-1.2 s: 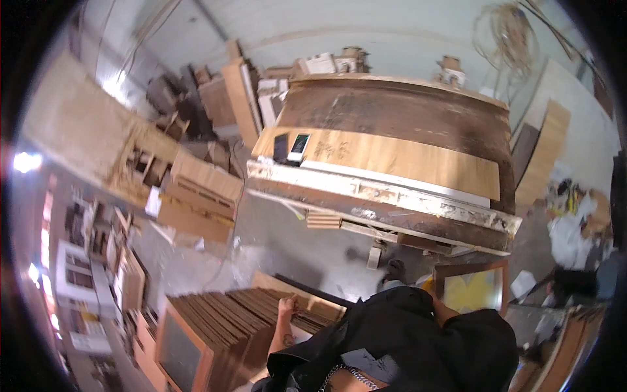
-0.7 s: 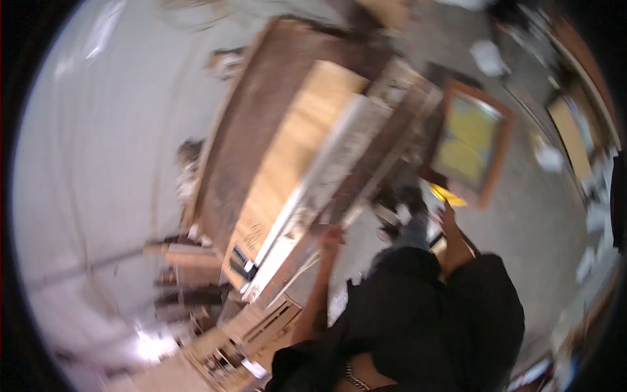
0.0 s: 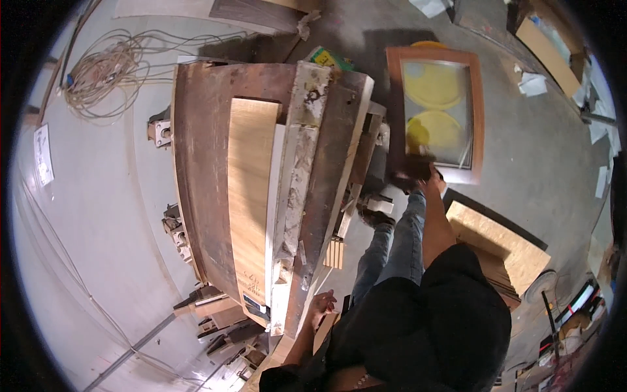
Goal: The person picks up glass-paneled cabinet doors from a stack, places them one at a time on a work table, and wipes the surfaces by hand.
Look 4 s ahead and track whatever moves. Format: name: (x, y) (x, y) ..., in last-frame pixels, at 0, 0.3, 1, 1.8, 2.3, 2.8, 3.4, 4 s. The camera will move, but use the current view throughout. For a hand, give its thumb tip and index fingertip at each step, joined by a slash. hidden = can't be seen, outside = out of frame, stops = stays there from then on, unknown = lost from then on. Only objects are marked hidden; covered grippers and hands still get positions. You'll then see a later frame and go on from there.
brown wood-framed glass cabinet door: (435, 114) (446, 157) (454, 284) (221, 232) (214, 214) (216, 219) (238, 197) hidden
left hand: (332, 290)/(336, 302) (334, 288)/(341, 291) (258, 293)/(270, 288) (219, 266)/(231, 264) (215, 240)/(213, 247) (218, 243)/(217, 250) unknown
right hand: (433, 165)/(435, 169) (460, 210)/(464, 197) outside (209, 189)/(215, 170) (209, 167)/(201, 149) (211, 169)/(202, 155) (210, 166)/(201, 155) unknown

